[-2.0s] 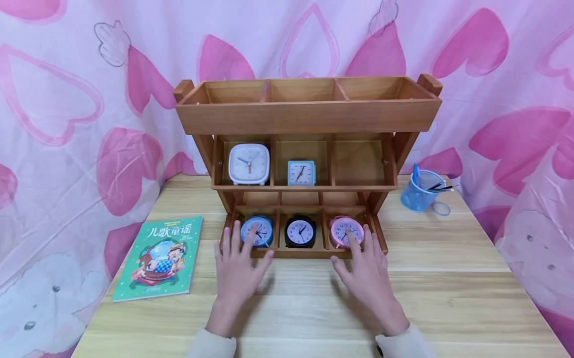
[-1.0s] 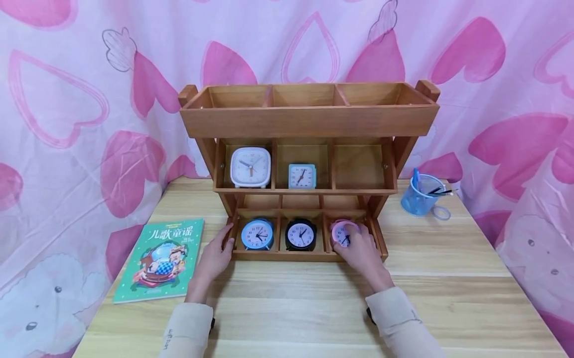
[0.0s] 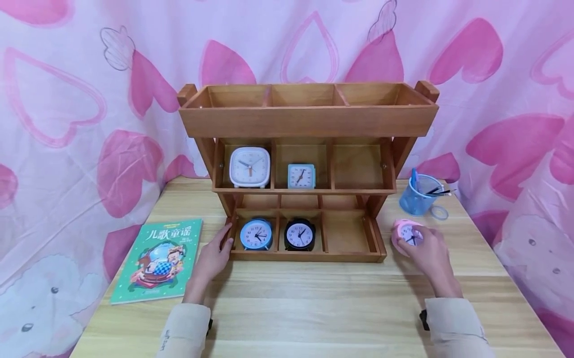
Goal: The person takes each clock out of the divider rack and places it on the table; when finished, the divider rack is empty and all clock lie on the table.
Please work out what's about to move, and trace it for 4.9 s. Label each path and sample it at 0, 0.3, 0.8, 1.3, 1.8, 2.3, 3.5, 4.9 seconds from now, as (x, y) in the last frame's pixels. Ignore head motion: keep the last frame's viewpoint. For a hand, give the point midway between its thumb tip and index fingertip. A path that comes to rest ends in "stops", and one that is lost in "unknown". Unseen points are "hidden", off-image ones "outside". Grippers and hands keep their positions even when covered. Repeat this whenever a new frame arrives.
black round alarm clock: (300, 235) (300, 235) (300, 235) (299, 235) (299, 232) (335, 225) (449, 253) (454, 256)
right hand: (409, 235) (408, 239) (360, 228) (295, 234) (292, 235) (329, 229) (453, 249) (246, 235)

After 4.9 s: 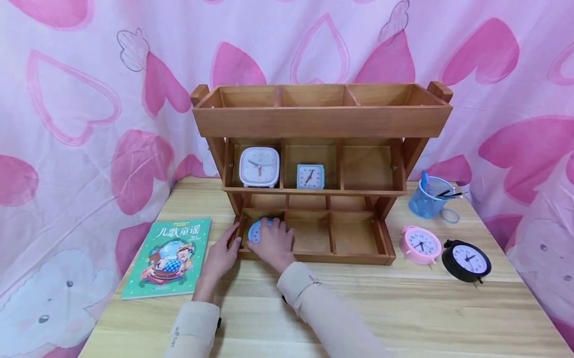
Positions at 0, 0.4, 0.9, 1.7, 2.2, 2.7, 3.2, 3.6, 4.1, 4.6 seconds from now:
blue round alarm clock: (262, 233) (263, 230) (307, 223) (422, 285) (421, 282) (433, 288) stops
small teal square clock: (310, 177) (310, 177) (310, 177) (310, 177) (310, 177) (310, 177) (310, 177) (310, 176) (341, 181) (459, 256)
right hand: (255, 234) (255, 233) (303, 226) (423, 286) (416, 267) (335, 187) (310, 172) (311, 170) (350, 171) (476, 247)

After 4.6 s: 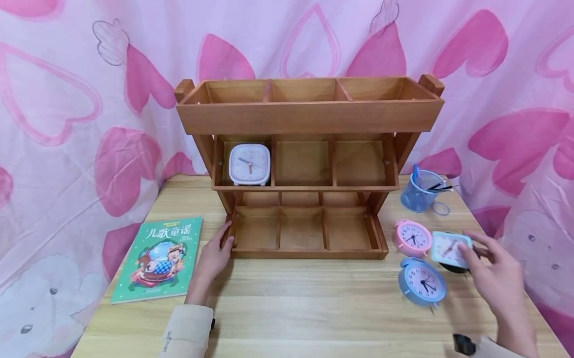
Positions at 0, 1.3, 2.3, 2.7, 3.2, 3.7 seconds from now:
small teal square clock: (450, 250) (463, 296) stops
right hand: (466, 240) (469, 263) (257, 153) (253, 158) (247, 156) (257, 148)

